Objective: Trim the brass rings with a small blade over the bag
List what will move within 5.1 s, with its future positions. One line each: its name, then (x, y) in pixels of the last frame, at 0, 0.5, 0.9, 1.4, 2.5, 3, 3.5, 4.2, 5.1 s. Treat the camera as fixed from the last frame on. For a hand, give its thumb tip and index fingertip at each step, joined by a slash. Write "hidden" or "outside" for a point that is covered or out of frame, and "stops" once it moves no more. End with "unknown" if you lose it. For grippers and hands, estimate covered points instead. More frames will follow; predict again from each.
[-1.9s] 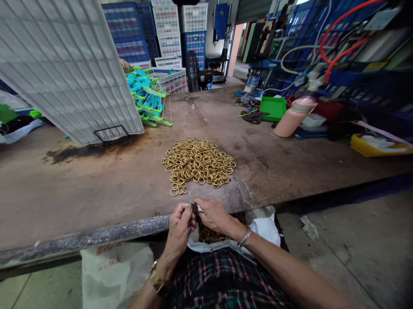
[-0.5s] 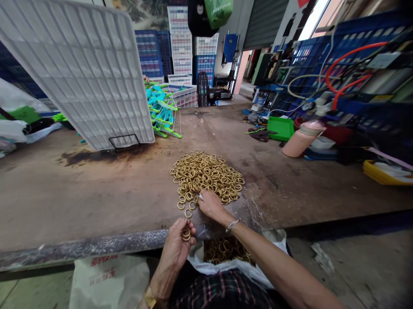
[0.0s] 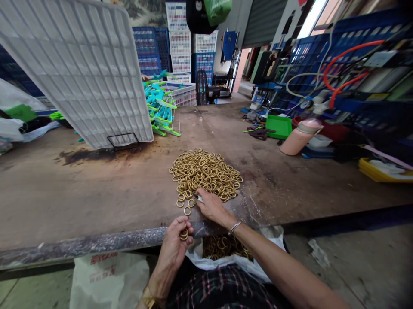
small white-handled blade: (199, 198) (201, 200) (205, 212) (212, 203) (218, 205) (217, 207) (210, 218) (208, 219) (193, 200)
brass ring: hidden (198, 205) (199, 218) (202, 210) (208, 213) (207, 215) (207, 216) (206, 217) hidden
left hand: (188, 222)/(186, 218) (190, 217)/(189, 218) (197, 214)/(198, 223) (206, 211)/(205, 217) (208, 214)/(208, 222) (208, 216)/(206, 222) (205, 216)/(203, 221) (204, 216)/(203, 224) (189, 220)/(189, 221)
right hand: (198, 201)/(196, 195) (202, 201)/(199, 198) (199, 211)/(198, 216) (204, 203)/(205, 212) (209, 210)/(210, 214) (209, 209)/(209, 216) (212, 221)/(206, 219) (212, 221)/(205, 218) (192, 203)/(194, 198)

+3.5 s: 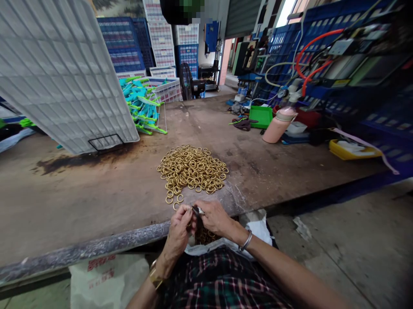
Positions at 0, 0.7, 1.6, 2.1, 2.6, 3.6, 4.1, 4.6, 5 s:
small white-handled blade: (198, 210) (197, 211) (182, 195) (194, 193) (201, 203) (198, 211) (192, 205) (177, 205) (192, 197)
small bunch of brass rings: hidden hidden (174, 232) (177, 225) hidden hidden hidden (160, 238) (173, 230)
brass ring: (180, 197) (180, 197) (185, 198) (188, 198) (190, 208) (193, 208) (185, 218) hidden hidden
brass ring: (176, 206) (176, 206) (176, 206) (176, 206) (176, 206) (176, 206) (176, 206) (181, 204) (185, 202)
left hand: (191, 209)/(191, 214) (191, 210)/(191, 217) (177, 215)/(177, 216) (179, 209)/(179, 211) (190, 208)/(192, 214) (191, 209)/(191, 216) (182, 219)/(181, 227) (162, 221)/(163, 221) (176, 211)/(176, 212)
right hand: (201, 213)/(195, 212) (201, 213)/(194, 212) (182, 198)/(183, 194) (190, 197)/(189, 197) (192, 205)/(195, 209) (200, 213)/(195, 214) (195, 210)/(192, 208) (178, 208)/(178, 200) (187, 200)/(187, 200)

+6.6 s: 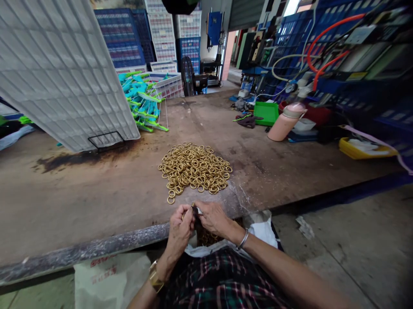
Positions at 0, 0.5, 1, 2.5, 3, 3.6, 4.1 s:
small white-handled blade: (197, 211) (195, 212) (186, 187) (205, 198) (205, 196) (203, 200) (207, 196)
small bunch of brass rings: hidden hidden (177, 231) hidden (181, 212) (185, 211) hidden
brass ring: hidden hidden hidden (198, 201) (188, 199) (192, 198) (198, 203)
left hand: (193, 207)/(192, 214) (192, 209)/(190, 217) (180, 210)/(181, 217) (196, 196)/(196, 203) (191, 197)/(189, 197) (192, 195)/(191, 195) (199, 202)/(198, 204)
right hand: (200, 213)/(196, 212) (200, 211)/(196, 207) (190, 187)/(188, 183) (203, 198)/(199, 200) (205, 198)/(199, 196) (196, 200)/(194, 202) (199, 197)/(201, 203)

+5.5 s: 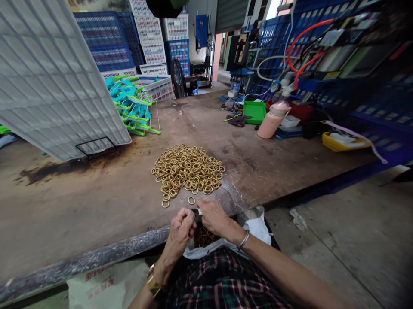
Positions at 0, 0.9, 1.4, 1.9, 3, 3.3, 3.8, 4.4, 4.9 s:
small white-handled blade: (197, 212) (191, 202) (205, 211) (223, 223) (207, 223) (201, 228) (201, 198) (190, 185) (205, 198)
brass ring: (192, 200) hidden hidden (213, 230) (201, 223) (200, 224) (199, 230) (186, 239) hidden
brass ring: hidden hidden hidden hidden hidden hidden hidden (188, 188) (197, 209)
left hand: (195, 213)/(194, 224) (206, 236)/(204, 231) (205, 234)/(206, 239) (213, 230)/(210, 225) (199, 226)/(200, 233) (198, 225)/(199, 232) (198, 229)/(202, 235) (188, 220)/(189, 228) (198, 216)/(199, 208)
right hand: (204, 211)/(198, 207) (197, 202)/(193, 200) unknown

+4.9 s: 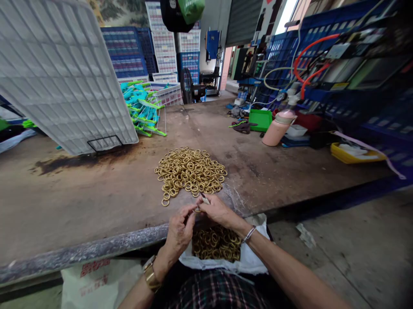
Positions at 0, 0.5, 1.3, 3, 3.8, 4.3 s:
small white-handled blade: (205, 199) (206, 208) (197, 216) (200, 190) (201, 195) (196, 208)
left hand: (197, 215)/(198, 208) (196, 213)/(197, 221) (191, 212)/(191, 220) (189, 207)/(190, 200) (189, 203)/(190, 211) (188, 204)/(188, 212)
right hand: (199, 206)/(198, 209) (198, 211)/(201, 217) (200, 219)/(195, 219) (194, 198)/(192, 196) (193, 198)/(194, 206) (197, 210)/(192, 212)

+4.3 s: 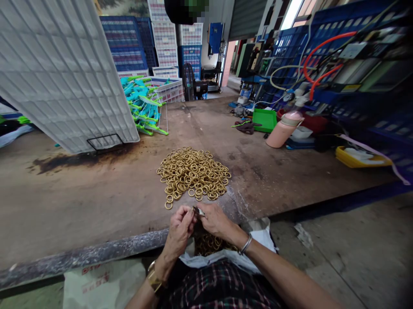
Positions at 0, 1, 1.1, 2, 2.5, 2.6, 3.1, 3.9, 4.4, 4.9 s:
small white-handled blade: (199, 212) (190, 193) (196, 192) (196, 203) (193, 213) (191, 212) (190, 196) (197, 191) (202, 204) (202, 206)
brass ring: hidden (177, 227) (178, 226) hidden hidden hidden (179, 235) (176, 225) hidden hidden
brass ring: (195, 209) (179, 220) (180, 221) hidden hidden hidden hidden hidden hidden hidden
brass ring: (191, 192) hidden hidden (187, 211) (187, 210) (187, 209) (184, 213) (176, 220) hidden hidden
brass ring: hidden hidden hidden hidden hidden hidden hidden (190, 193) (196, 215) (194, 213)
left hand: (194, 209)/(193, 217) (181, 209)/(180, 212) (182, 207)/(181, 209) (187, 210)/(189, 216) (186, 209)/(186, 215) (185, 209)/(186, 216) (183, 215)/(185, 221) (179, 207)/(179, 209) (195, 217)/(196, 212) (198, 213)/(197, 220)
right hand: (201, 214)/(196, 215) (196, 193)/(193, 192) (194, 195)/(193, 197) (189, 206)/(192, 212) (195, 214)/(192, 214) (195, 215)/(191, 213) (194, 200)/(191, 197) (190, 191)/(189, 196) (198, 215)/(195, 213) (198, 211)/(198, 212)

